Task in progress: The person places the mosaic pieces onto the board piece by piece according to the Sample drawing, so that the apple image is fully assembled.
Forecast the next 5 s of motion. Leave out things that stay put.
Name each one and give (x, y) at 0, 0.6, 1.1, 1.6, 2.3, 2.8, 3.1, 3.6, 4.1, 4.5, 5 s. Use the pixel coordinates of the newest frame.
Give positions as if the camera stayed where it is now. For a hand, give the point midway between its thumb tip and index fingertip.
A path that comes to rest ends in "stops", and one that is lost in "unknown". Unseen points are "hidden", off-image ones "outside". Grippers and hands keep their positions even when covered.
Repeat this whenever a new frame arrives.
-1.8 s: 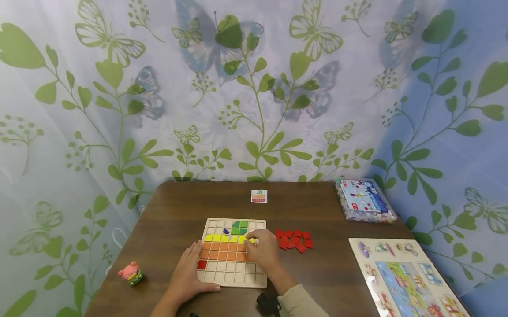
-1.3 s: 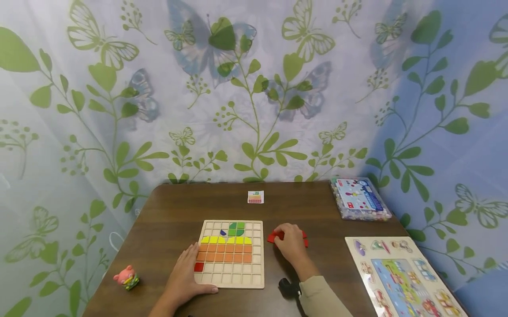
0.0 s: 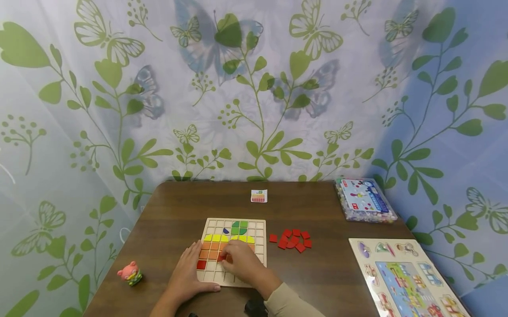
red square tile: (221, 257) (209, 265) stops
red square tile: (287, 233) (287, 233) (287, 233) (287, 234) (286, 234) (280, 235) (266, 237) (232, 253) (218, 266) stops
right hand: (225, 261) (213, 270) (229, 254) (284, 231) (288, 238) (283, 235) (268, 241) (235, 256) (223, 271) (223, 270) (262, 242)

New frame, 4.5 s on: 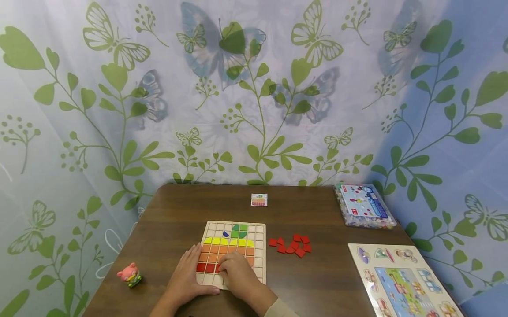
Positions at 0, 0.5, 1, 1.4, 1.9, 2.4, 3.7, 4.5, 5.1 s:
red square tile: (297, 238) (297, 238) (297, 238) (296, 237) (277, 239) (238, 263) (228, 269) stops
right hand: (222, 273) (261, 245) (301, 240) (301, 239) (282, 242) (243, 266) (235, 273) (283, 246) (306, 244)

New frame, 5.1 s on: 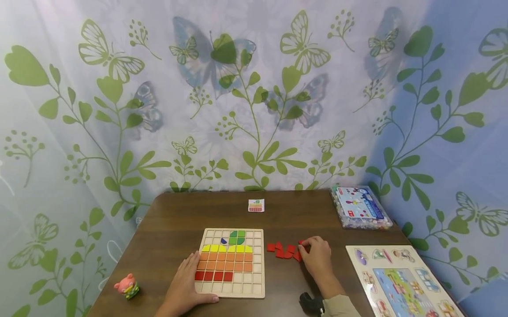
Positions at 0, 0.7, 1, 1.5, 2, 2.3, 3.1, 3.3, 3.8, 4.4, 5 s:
red square tile: (302, 243) (298, 241) (257, 263) (236, 276) stops
red square tile: (306, 252) (306, 252) (306, 252) (306, 252) (306, 252) (306, 252) (307, 251) (303, 249) (248, 274) stops
right hand: (304, 248) (301, 245) (263, 267) (241, 281) (263, 260) (297, 251) (309, 255) (305, 252) (253, 280) (250, 282) (273, 249)

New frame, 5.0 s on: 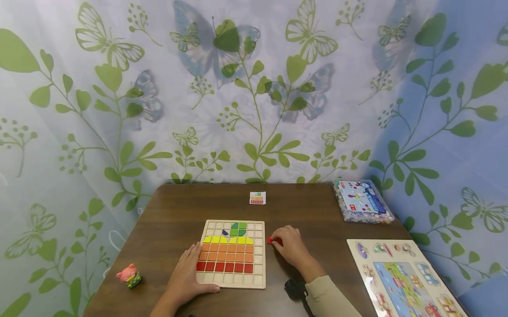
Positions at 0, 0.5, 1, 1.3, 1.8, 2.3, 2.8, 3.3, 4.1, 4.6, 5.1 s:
red quarter-circle tile: hidden hidden (279, 236) (277, 235) (218, 258) (197, 268) (196, 274) stops
red square tile: (270, 240) (270, 240) (270, 240) (270, 240) (270, 240) (270, 240) (270, 240) (270, 240) (269, 239) (248, 248) (207, 274)
right hand: (274, 243) (274, 245) (281, 240) (279, 237) (221, 262) (198, 274) (199, 277) (199, 278) (267, 242) (248, 253) (207, 281)

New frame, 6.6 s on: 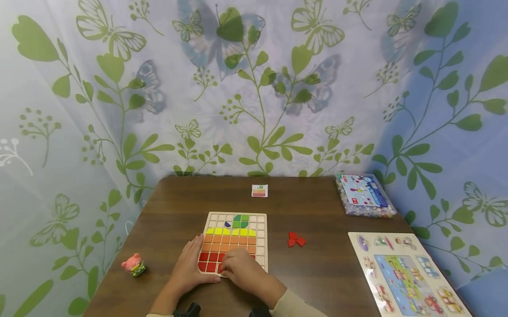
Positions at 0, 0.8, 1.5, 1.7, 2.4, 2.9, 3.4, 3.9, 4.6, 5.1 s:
red square tile: (292, 236) (293, 237) (270, 242) (235, 269) (230, 268) stops
red square tile: (301, 241) (301, 241) (301, 241) (301, 241) (301, 241) (302, 244) (249, 266) (241, 269) stops
red quarter-circle tile: (291, 242) (291, 242) (291, 242) (291, 242) (291, 242) (291, 242) (291, 242) (291, 242) (280, 247) (265, 261)
right hand: (224, 276) (292, 240) (272, 247) (240, 272) (247, 264) (305, 246) (254, 268) (245, 273) (280, 251) (268, 259)

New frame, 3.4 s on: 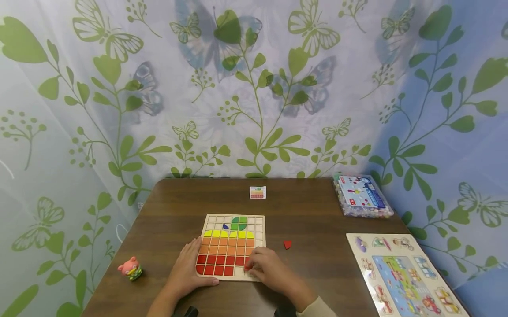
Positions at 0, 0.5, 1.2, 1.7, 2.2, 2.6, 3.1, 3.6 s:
red quarter-circle tile: (287, 244) (287, 244) (278, 248) (263, 262) (256, 267) (256, 267) (248, 270) (246, 270)
right hand: (252, 270) (244, 275) (278, 252) (267, 261) (256, 273) (256, 269) (250, 271) (246, 274)

